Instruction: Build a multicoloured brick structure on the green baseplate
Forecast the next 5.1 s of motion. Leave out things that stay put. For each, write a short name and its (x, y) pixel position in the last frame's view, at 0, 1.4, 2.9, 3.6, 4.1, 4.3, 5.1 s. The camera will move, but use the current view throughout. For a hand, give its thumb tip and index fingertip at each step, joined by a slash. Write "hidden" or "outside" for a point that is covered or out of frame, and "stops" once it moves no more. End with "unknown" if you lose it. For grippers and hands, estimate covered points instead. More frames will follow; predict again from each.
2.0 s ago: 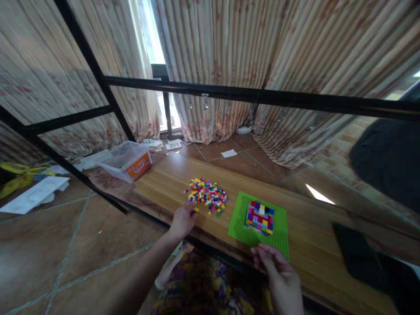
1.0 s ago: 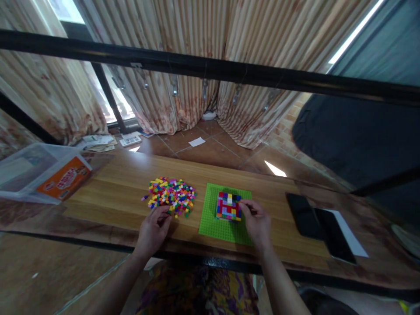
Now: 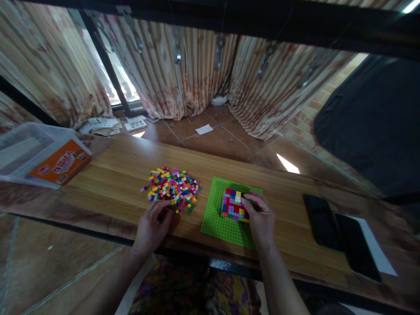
small red brick: hidden hidden (197, 203) (249, 210) (248, 200) (245, 199) (243, 199)
left hand: (172, 211)/(173, 204) (141, 189)/(141, 180) (145, 185)/(149, 183) stops
right hand: (244, 200)/(245, 197) (199, 210)/(194, 208) (201, 204)/(203, 200) (259, 210)/(258, 208) (251, 202)/(249, 201) (246, 201)/(244, 200) (246, 203)/(242, 200)

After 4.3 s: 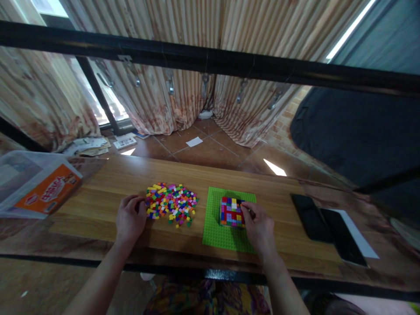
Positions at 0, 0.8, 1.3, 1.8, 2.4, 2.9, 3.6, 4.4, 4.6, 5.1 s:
right hand: (242, 207)/(240, 206) (242, 209)/(239, 207) (242, 209)/(240, 208) (243, 209)/(241, 208) (243, 207)/(241, 209) (243, 209)/(241, 211) (243, 210)/(240, 211) (242, 207)/(239, 206) (245, 206)/(244, 204) (241, 203)/(243, 198)

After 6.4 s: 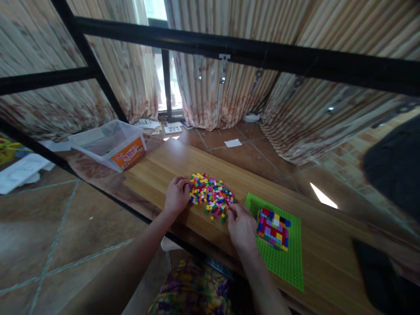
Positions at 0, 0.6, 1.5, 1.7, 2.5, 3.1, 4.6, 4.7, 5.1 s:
small red brick: hidden (225, 204) (289, 229) (282, 223) (280, 222) hidden hidden hidden hidden
right hand: (232, 211)/(228, 209) (228, 207)/(226, 204) (290, 231)/(287, 228) (287, 227)/(280, 224) (283, 226)/(278, 223) (287, 222)/(289, 219) unknown

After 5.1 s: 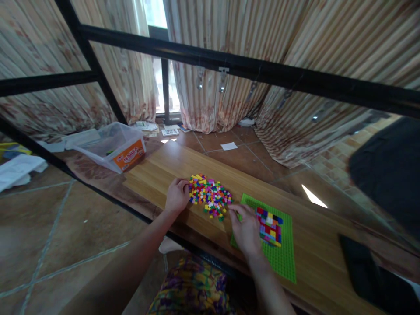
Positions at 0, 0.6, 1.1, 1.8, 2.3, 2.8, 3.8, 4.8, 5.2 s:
small pink brick: hidden hidden hidden (256, 220) (279, 224) (278, 222) hidden hidden hidden
right hand: (233, 209)/(228, 208) (227, 208)/(222, 207) (221, 204)/(216, 204) (257, 223)/(257, 221) (281, 225)/(279, 227) (280, 226)/(277, 226) (277, 221)/(281, 222) (227, 227)/(224, 224) (222, 215)/(219, 213)

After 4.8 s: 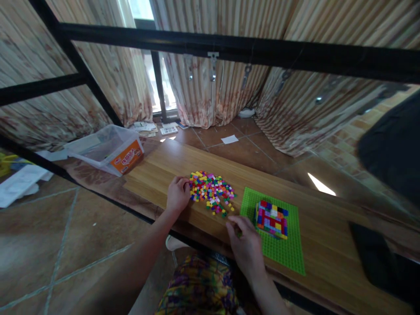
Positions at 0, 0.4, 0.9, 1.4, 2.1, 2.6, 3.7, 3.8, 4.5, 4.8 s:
small orange brick: hidden hidden hidden hidden (218, 208) (233, 220) hidden hidden hidden hidden
left hand: (188, 183)/(192, 183) (189, 184)/(192, 183) (190, 185)/(193, 184) (190, 185)/(193, 184) (192, 187)/(192, 184) (233, 224)/(235, 222) (213, 210)/(217, 203) (216, 214)/(220, 206) (242, 219)/(247, 220) (262, 216)/(266, 217)
right hand: (230, 224)/(228, 221) (225, 211)/(222, 209) (206, 207)/(201, 207) (205, 198)/(202, 194) (221, 211)/(217, 211) (234, 225)/(230, 222) (233, 208)/(229, 204) (233, 207)/(229, 205) (246, 216)/(240, 215) (276, 228)/(268, 223)

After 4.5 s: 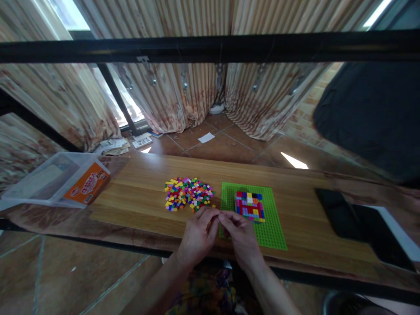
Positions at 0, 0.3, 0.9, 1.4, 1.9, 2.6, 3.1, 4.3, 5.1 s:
small pale brick: hidden hidden hidden hidden hidden hidden hidden (229, 201) (246, 196)
left hand: (218, 219)/(223, 217) (237, 210)/(241, 209) (244, 199)/(247, 199) (245, 198)/(247, 201) (246, 202)/(247, 200) (199, 207)/(205, 202) (204, 210)/(206, 209) (229, 203)/(233, 203) (244, 202)/(245, 203)
right hand: (220, 215)/(216, 215) (249, 219)/(244, 215) (292, 238)/(288, 235) (275, 216)/(270, 215) (263, 210)/(259, 207) (277, 216)/(268, 214) (286, 215)/(282, 215) (283, 213)/(278, 213) (283, 213)/(277, 213)

